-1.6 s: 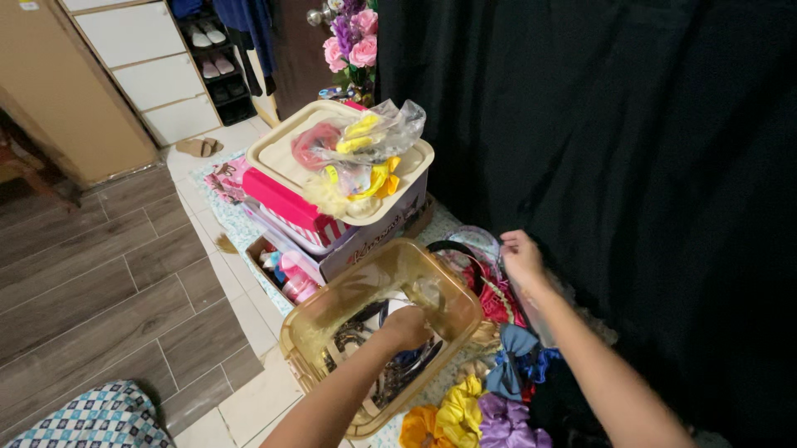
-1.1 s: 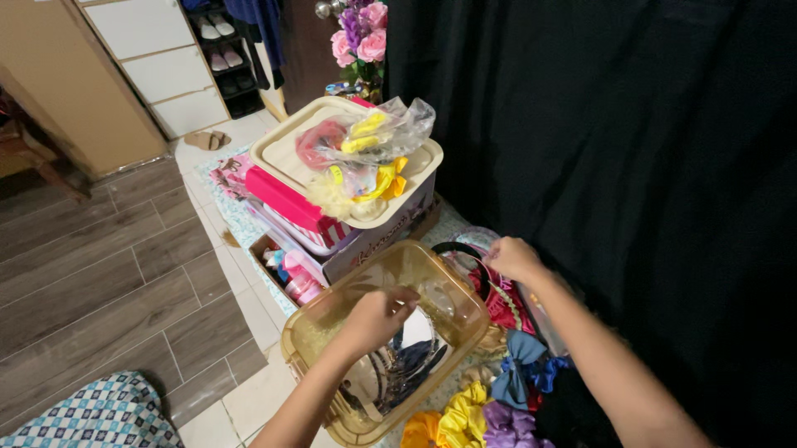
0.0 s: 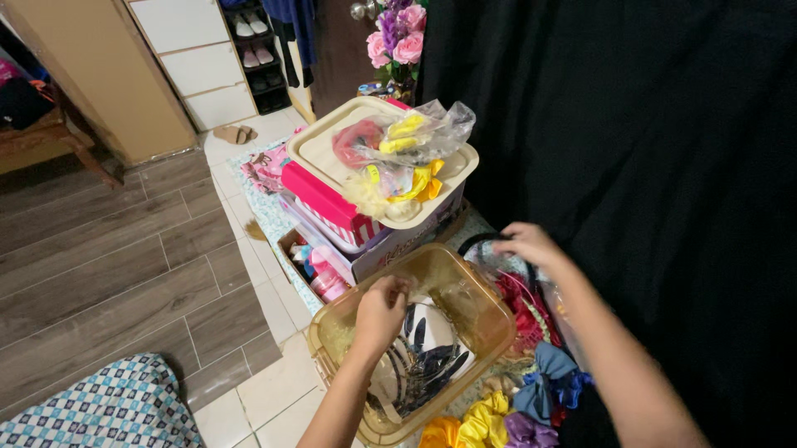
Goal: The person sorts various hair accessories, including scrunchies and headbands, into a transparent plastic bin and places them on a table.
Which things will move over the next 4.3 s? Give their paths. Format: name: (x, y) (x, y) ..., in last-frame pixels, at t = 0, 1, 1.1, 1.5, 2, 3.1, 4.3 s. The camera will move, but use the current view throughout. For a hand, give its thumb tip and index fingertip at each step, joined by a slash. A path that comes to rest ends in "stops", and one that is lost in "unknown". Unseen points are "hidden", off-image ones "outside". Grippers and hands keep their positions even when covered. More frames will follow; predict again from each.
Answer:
black padded headband: (496, 255) (404, 331) (402, 337) (422, 339) stops
lavender ruched headband: (503, 254) (503, 254) (503, 254) (503, 254) (494, 253) (463, 271) (429, 314)
left hand: (401, 293)/(405, 284) (373, 302)/(381, 283) (375, 312)/(382, 302) (410, 306)/(416, 297) (423, 298)/(412, 304) (461, 289)/(458, 292) (438, 349)/(441, 348)
right hand: (496, 246)/(500, 239) (475, 260)/(482, 248) (480, 262)/(482, 254) (545, 240)/(540, 234) (517, 259)/(515, 260) (507, 262)/(502, 252) (501, 275)/(496, 269)

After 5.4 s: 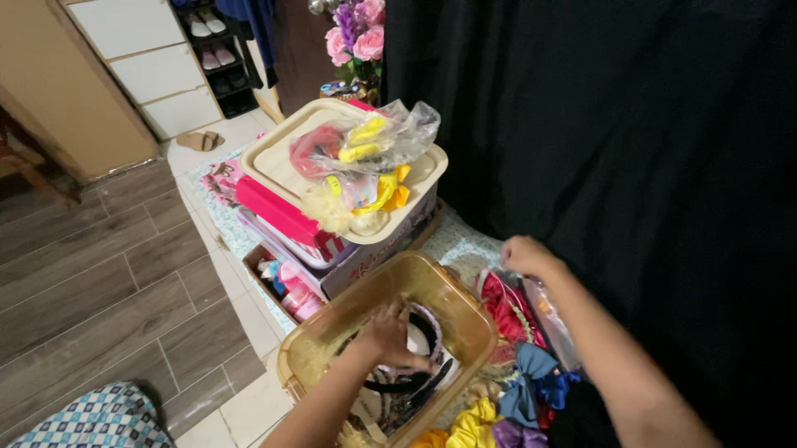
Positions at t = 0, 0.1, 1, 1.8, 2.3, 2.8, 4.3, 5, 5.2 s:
lavender ruched headband: (408, 339) (408, 341) (399, 368) stops
light blue ruched headband: (479, 261) (482, 261) (513, 263) (467, 294) (403, 324) (406, 338) (399, 358) stops
pink birthday headband: (496, 292) (477, 274) (499, 300) (514, 367) (523, 380) (547, 367) (440, 265) (495, 248) (557, 305)
pale green ruched headband: (513, 316) (513, 316) (513, 316) hidden hidden hidden (494, 354) (565, 290) (607, 265)
dusty blue fabric bow: (528, 381) (528, 381) (528, 381) (528, 381) (528, 381) (528, 381) (528, 381) (577, 372) (581, 375)
left hand: (432, 374)/(405, 302) (430, 351)/(408, 301) (487, 288)/(467, 251) (401, 257)/(416, 261) (366, 320)/(361, 294) (384, 324)/(367, 304) (425, 280)/(433, 253) (478, 272)/(488, 246) (556, 329)/(563, 307)
right hand: (509, 262)/(504, 261) (515, 254)/(511, 250) (532, 245)/(520, 229) (495, 256)/(491, 252) (503, 300)/(506, 301) (541, 318)/(537, 322) (483, 372)/(473, 361) (592, 285)/(579, 288) (654, 257)/(638, 252)

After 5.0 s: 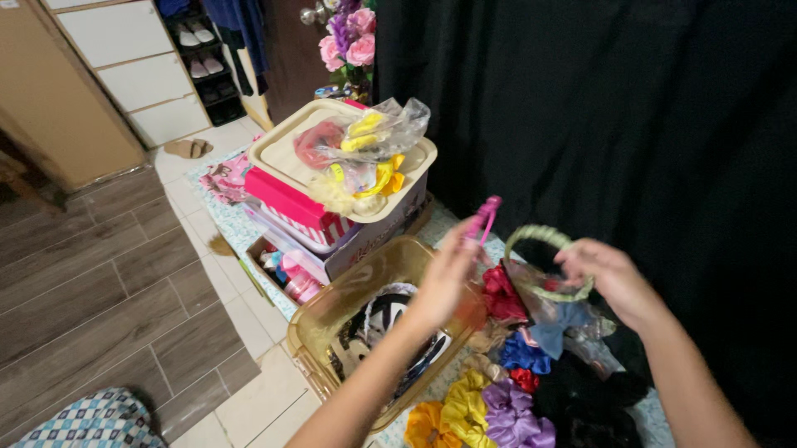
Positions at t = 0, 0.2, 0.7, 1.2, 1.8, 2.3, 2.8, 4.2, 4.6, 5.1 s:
light blue ruched headband: (392, 309) (392, 309) (392, 309) (392, 309) (392, 309) (392, 309) (392, 309) (360, 339) (354, 336) (347, 321)
pink birthday headband: (483, 221) (538, 272) (552, 345) (540, 345) (530, 336) (526, 265) (528, 290) (439, 320) stops
pale green ruched headband: (545, 263) (581, 238) (559, 227) (442, 287) (401, 313) (398, 316) (399, 314) (379, 342) (377, 340) (383, 320)
left hand: (468, 243)/(477, 221) (538, 290)/(543, 274) (548, 330)/(538, 306) (397, 262)/(399, 251) (374, 306)/(377, 304) (367, 278)/(358, 283) (360, 311)/(361, 313) (342, 327)/(343, 327) (338, 329)/(339, 331) (334, 314)/(334, 308)
right hand: (569, 256)/(558, 261) (620, 227)/(606, 224) (608, 219)/(586, 206) (494, 245)/(472, 241) (544, 304)/(548, 295) (540, 228)/(544, 223) (542, 265)/(545, 265) (431, 336)/(423, 330) (432, 329)/(426, 319) (434, 314)/(420, 315)

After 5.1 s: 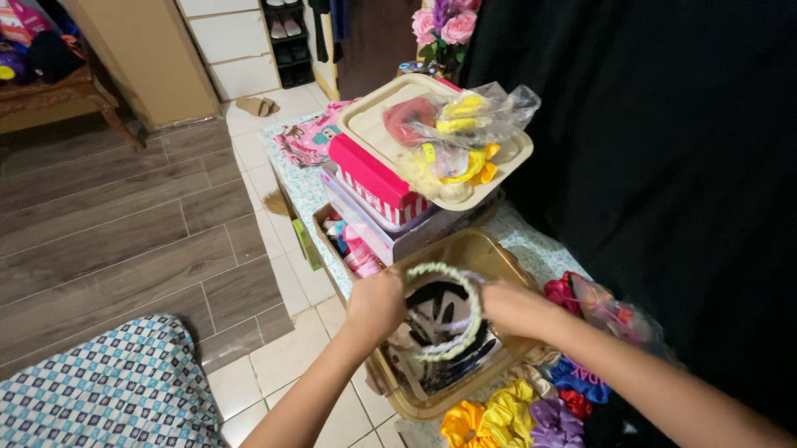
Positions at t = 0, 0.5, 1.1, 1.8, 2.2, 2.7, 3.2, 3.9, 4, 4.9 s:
lavender ruched headband: (451, 305) (454, 296) (444, 321) (433, 319) (445, 322) (431, 339) (453, 320) (437, 336) (439, 332) (429, 349)
light blue ruched headband: (438, 314) (426, 293) (423, 289) (422, 289) (431, 322) (429, 339) (448, 318) (435, 336) (438, 333) (427, 352)
pale green ruched headband: (441, 311) (428, 289) (426, 285) (424, 285) (431, 320) (431, 339) (447, 317) (437, 336) (439, 334) (429, 353)
left hand: (391, 294)/(391, 288) (397, 269)/(381, 277) (395, 271)/(384, 273) (393, 270)/(381, 272) (386, 300)/(388, 289) (404, 318)/(403, 316) (399, 297)/(392, 298) (397, 282)/(395, 283) (397, 292)/(394, 292) (407, 317)/(405, 317)
right hand: (491, 315)/(476, 313) (487, 314)/(485, 312) (472, 323)/(461, 321) (461, 328)/(443, 320) (492, 309)/(478, 310) (462, 331)/(443, 303) (465, 298)/(453, 288) (430, 318)/(417, 317) (449, 297)/(439, 295) (459, 334)/(446, 309)

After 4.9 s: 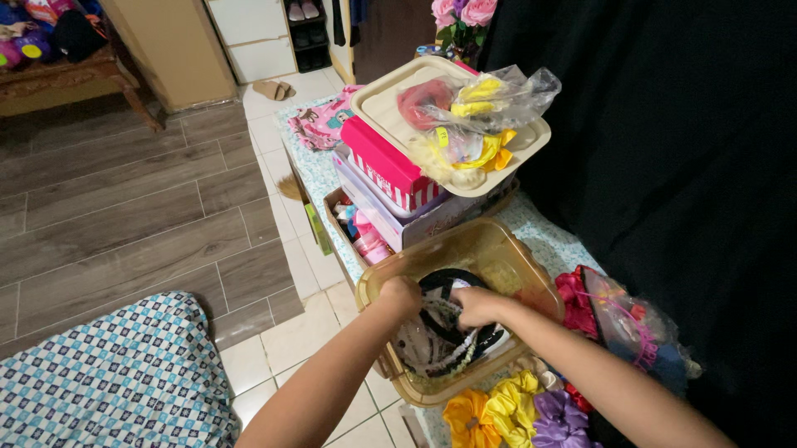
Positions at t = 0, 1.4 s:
lavender ruched headband: (433, 339) (446, 323)
left hand: (412, 305)/(411, 306) (432, 320)/(433, 302)
right hand: (464, 325)/(452, 300) (475, 306)/(471, 301)

